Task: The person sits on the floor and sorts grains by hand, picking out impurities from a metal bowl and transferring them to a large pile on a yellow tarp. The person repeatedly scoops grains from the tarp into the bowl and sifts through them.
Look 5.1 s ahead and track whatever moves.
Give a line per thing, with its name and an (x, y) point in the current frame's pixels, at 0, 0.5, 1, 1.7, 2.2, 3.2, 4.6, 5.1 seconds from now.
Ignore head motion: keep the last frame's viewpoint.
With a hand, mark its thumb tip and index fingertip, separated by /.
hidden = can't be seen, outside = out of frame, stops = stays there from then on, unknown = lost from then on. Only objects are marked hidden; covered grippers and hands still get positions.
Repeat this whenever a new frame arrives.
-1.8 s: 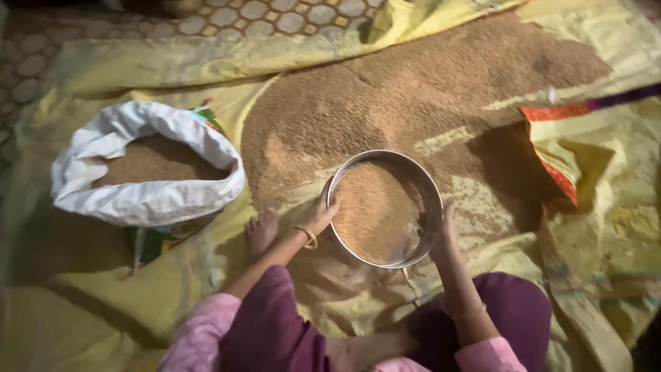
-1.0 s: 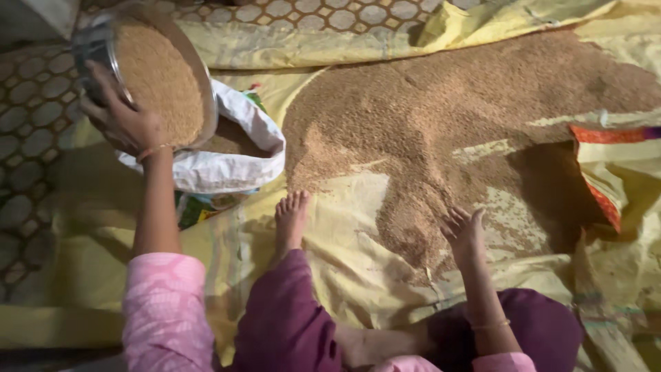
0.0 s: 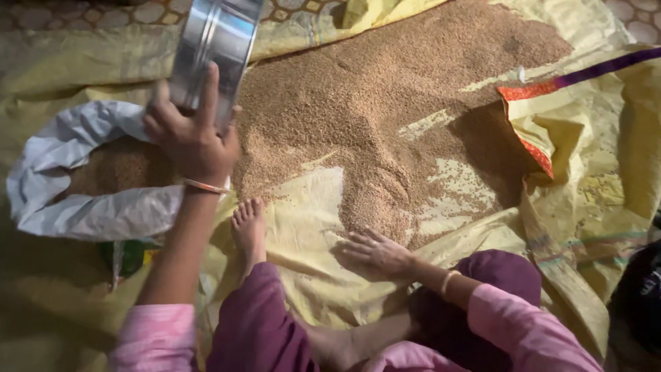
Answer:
round metal sieve: (215, 54) (290, 145) (302, 158) (304, 166) (300, 169) (293, 169) (310, 174) (320, 181)
left hand: (228, 104)/(209, 75) (285, 162)/(256, 136) (293, 166)/(263, 140) (296, 173)/(273, 145) (292, 174)/(271, 147) (286, 171)/(263, 146) (306, 170)/(285, 146) (312, 176)/(298, 151)
right hand: (353, 272)/(335, 251) (362, 194)/(353, 165) (328, 215)/(330, 181) (359, 210)/(349, 186) (354, 210)/(360, 180) (287, 301)/(275, 276) (386, 224)/(422, 219) (393, 198)/(419, 182)

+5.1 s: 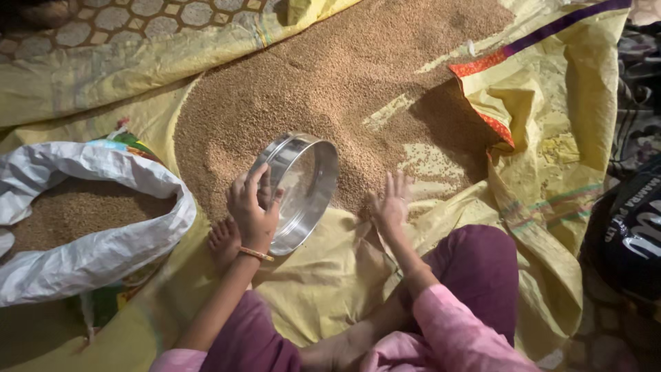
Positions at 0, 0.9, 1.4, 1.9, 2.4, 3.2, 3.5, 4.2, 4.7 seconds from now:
round metal sieve: (293, 192) (301, 197) (303, 194) (295, 192) (293, 188) (284, 187) (282, 190) (280, 191) (283, 197)
left hand: (283, 188)/(264, 166) (286, 189)/(274, 164) (292, 188)/(276, 165) (284, 187)/(267, 166) (284, 184)/(256, 160) (275, 188)/(239, 167) (272, 190)/(236, 171) (269, 192)/(237, 173) (272, 193)/(245, 174)
right hand: (369, 191)/(392, 171) (446, 203)/(453, 200) (441, 166)/(465, 175) (405, 164)/(423, 150) (380, 173)/(399, 154) (355, 148)/(365, 132) (368, 259)/(345, 235) (358, 182)/(348, 176) (379, 232)/(382, 232)

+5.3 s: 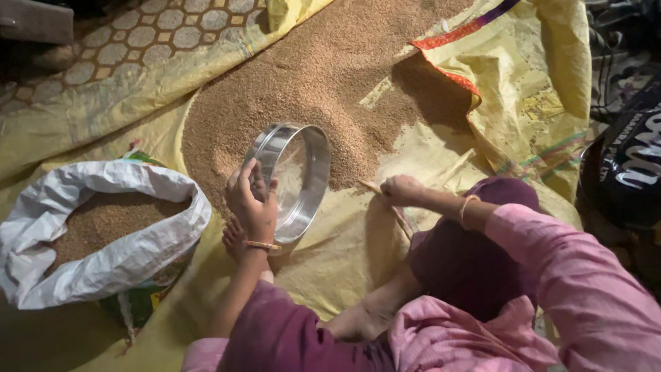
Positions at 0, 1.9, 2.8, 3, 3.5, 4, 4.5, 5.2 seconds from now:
round metal sieve: (288, 183) (252, 151) (258, 159) (261, 162) (260, 158) (259, 168) stops
left hand: (278, 179)/(253, 162) (253, 170)/(207, 165) (259, 171)/(214, 160) (262, 174)/(217, 162) (261, 170)/(215, 160) (255, 178)/(213, 167) (251, 181)/(213, 167) (254, 178)/(224, 167)
right hand: (383, 199)/(389, 198) (305, 198)/(296, 179) (312, 173)/(312, 167) (311, 173)/(311, 158) (303, 161)/(301, 148) (337, 167)/(325, 161) (299, 183)/(284, 174) (331, 149)/(321, 142)

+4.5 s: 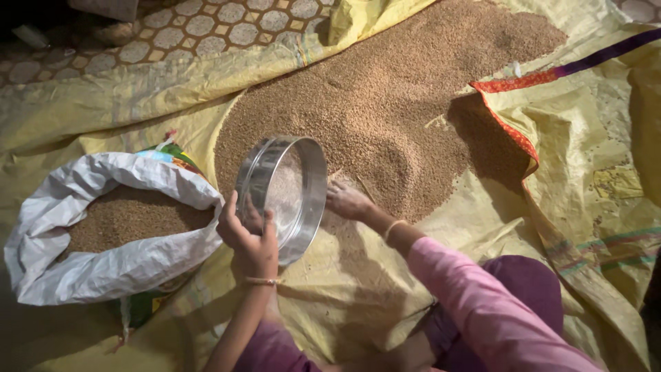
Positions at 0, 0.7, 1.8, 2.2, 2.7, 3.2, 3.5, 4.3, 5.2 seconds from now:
round metal sieve: (282, 199) (281, 203) (285, 203) (284, 208) (282, 223) (285, 224) (297, 221) (338, 233) (334, 220)
left hand: (271, 212)/(232, 194) (274, 209)/(244, 195) (278, 214)/(235, 201) (279, 214)/(239, 199) (279, 217)/(240, 202) (280, 219)/(247, 204) (291, 217)/(259, 200) (290, 225)/(282, 211) (384, 188)/(372, 170)
right hand: (321, 211)/(308, 198) (363, 179)/(354, 169) (300, 288)/(287, 258) (350, 203)/(356, 181) (386, 236)/(383, 227) (402, 215)/(396, 214) (375, 236)/(365, 221) (399, 223)/(397, 220) (425, 168)/(420, 167)

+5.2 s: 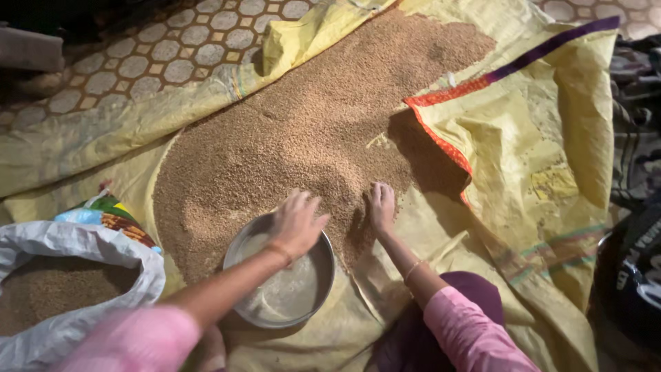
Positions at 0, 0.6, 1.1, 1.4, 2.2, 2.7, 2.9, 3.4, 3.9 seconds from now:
left hand: (330, 215)/(318, 195) (334, 192)/(333, 187) (312, 206)/(321, 193) (267, 249)/(279, 229) (333, 209)/(311, 203) (334, 200)/(328, 193) (322, 201)/(329, 200) (277, 226)/(285, 212) (369, 253)/(341, 232)
right hand: (378, 186)/(374, 184) (365, 188)/(356, 182) (355, 182)/(341, 182) (300, 224)/(283, 231) (366, 169)/(349, 169) (360, 195)/(353, 191) (363, 191)/(346, 188) (317, 204)/(301, 207) (361, 163)/(348, 162)

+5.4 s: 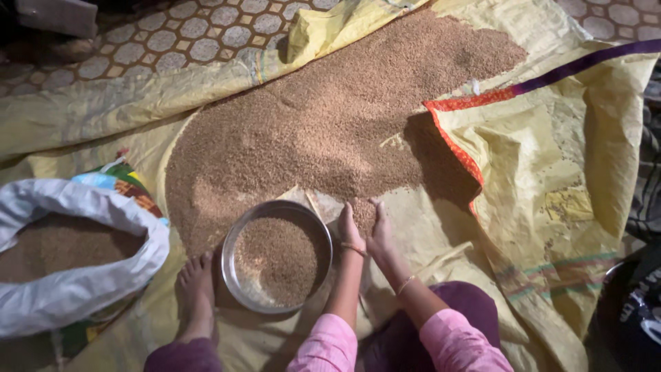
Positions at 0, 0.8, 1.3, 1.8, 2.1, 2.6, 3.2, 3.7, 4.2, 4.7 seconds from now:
round metal sieve: (277, 256) (277, 256) (277, 256) (292, 257) (291, 264) (287, 269) (283, 262) (305, 263) (288, 248) (295, 249)
left hand: (345, 203)/(354, 198) (266, 162)/(280, 146) (250, 255)/(255, 213) (248, 246)/(240, 243) (242, 250)/(223, 241) (238, 266)/(208, 243) (238, 242)/(213, 243) (243, 240)/(224, 242) (240, 226)/(238, 233) (248, 231)/(258, 230)
right hand: (382, 201)/(368, 196) (303, 195)/(295, 177) (352, 211)/(355, 198) (344, 257)/(342, 251) (346, 253)/(344, 254) (349, 240)/(332, 243) (354, 233)/(333, 243) (358, 232)/(353, 229) (347, 243)/(339, 242) (361, 228)/(349, 231)

